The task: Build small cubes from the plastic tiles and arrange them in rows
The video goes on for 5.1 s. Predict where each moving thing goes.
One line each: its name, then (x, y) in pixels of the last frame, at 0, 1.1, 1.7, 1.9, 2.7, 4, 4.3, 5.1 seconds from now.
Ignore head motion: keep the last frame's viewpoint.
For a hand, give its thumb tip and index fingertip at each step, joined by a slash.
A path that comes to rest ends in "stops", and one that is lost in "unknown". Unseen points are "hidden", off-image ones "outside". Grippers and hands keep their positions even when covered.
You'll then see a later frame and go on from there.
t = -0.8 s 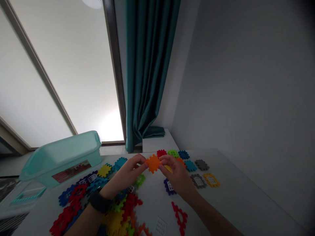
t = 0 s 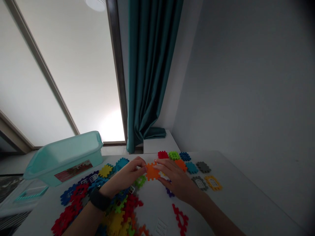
orange brick-pattern tile: (152, 172) (153, 167) (152, 165) (153, 165) (157, 172) (175, 161) (178, 163) (178, 164)
left hand: (148, 168)/(147, 172) (148, 175)/(149, 163) (148, 174)/(150, 160) (149, 174)/(150, 161) (153, 173)/(151, 180) (151, 178)/(154, 165) (150, 180)/(154, 170) (149, 180)/(155, 172)
right hand: (160, 177)/(152, 169) (161, 173)/(155, 164) (162, 173)/(156, 171) (163, 172)/(158, 169) (161, 167)/(163, 171) (179, 166)/(173, 155) (184, 167)/(179, 158) (183, 170)/(178, 162)

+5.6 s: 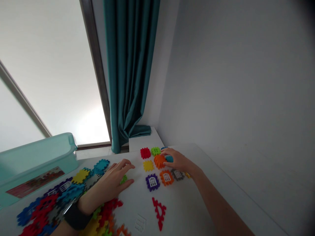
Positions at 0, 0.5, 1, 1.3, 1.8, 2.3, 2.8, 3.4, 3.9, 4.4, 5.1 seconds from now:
lime green four-pane tile: (124, 179) (124, 179) (124, 179) (124, 179) (124, 179) (124, 179) (124, 179) (124, 179) (124, 179) (124, 186) (107, 208)
left hand: (131, 179)/(136, 170) (131, 180)/(137, 170) (131, 181)/(136, 172) (130, 182)/(136, 173) (131, 182)/(136, 173) (130, 183)/(136, 174) (128, 181)/(133, 173) (102, 206)/(107, 198) (87, 226)/(95, 223) (91, 225)/(98, 209) (97, 229)/(97, 208)
right hand: (164, 164)/(160, 156) (164, 166)/(158, 157) (164, 165)/(159, 156) (160, 168)/(155, 158) (160, 167)/(154, 154) (158, 167)/(152, 155) (142, 182)/(135, 174) (126, 195)/(120, 186) (128, 196)/(127, 191) (127, 198)/(122, 190) (111, 226)/(99, 220)

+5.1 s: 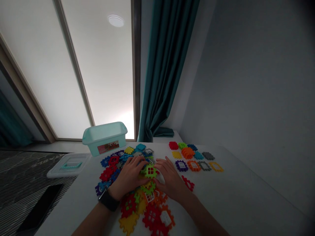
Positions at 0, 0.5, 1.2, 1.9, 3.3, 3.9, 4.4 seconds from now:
lime green four-pane tile: (151, 171) (150, 167) (155, 167) (156, 175) (152, 166) (156, 170) (154, 172)
left hand: (147, 178)/(148, 165) (147, 174)/(148, 161) (148, 167)/(150, 167) (148, 180)/(156, 165) (150, 173)/(150, 163) (150, 171)/(149, 177) (150, 175)/(149, 175)
right hand: (158, 177)/(153, 169) (158, 175)/(154, 168) (162, 169)/(160, 169) (160, 168)/(160, 171) (161, 173)/(156, 172) (159, 166)/(160, 170) (161, 173)/(159, 175)

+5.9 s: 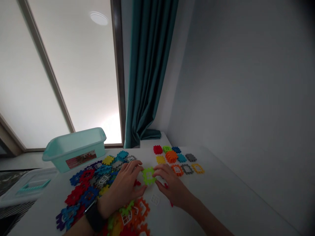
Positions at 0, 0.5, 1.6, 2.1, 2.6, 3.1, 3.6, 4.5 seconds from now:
lime green four-pane tile: (149, 176) (164, 159) (168, 149) stops
left hand: (141, 186)/(144, 173) (156, 165)/(159, 156) (154, 170)/(158, 172) (154, 171)/(158, 171) (154, 172)/(158, 171) (154, 171)/(158, 171) (154, 171)/(158, 171) (148, 166)/(150, 165)
right hand: (158, 182)/(153, 179) (172, 163)/(170, 160) (174, 149)/(172, 147) (173, 151)/(171, 148) (173, 151)/(171, 148) (173, 151)/(171, 149) (173, 148)/(171, 148) (163, 156)/(160, 157)

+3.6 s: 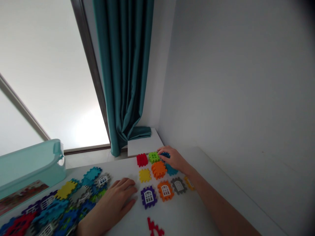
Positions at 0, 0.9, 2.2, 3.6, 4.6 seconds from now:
gray tile with white window: (103, 180) (103, 180) (103, 180) (112, 183) outside
left hand: (132, 201)/(139, 197) (121, 197)/(126, 192) outside/(67, 231) outside outside
right hand: (161, 157)/(158, 157) (144, 176)/(141, 177) (112, 187)/(106, 181) (115, 192)/(109, 183) outside

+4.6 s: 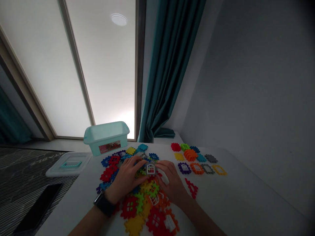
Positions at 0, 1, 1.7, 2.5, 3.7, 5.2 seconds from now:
left hand: (146, 175)/(147, 163) (148, 177)/(149, 164) (147, 171)/(147, 176) (148, 172)/(150, 176) (150, 177)/(150, 171) (146, 176)/(149, 164)
right hand: (159, 176)/(154, 167) (161, 176)/(156, 174) (161, 171)/(161, 175) (158, 170)/(157, 172) (162, 176)/(157, 176) (159, 178)/(153, 175)

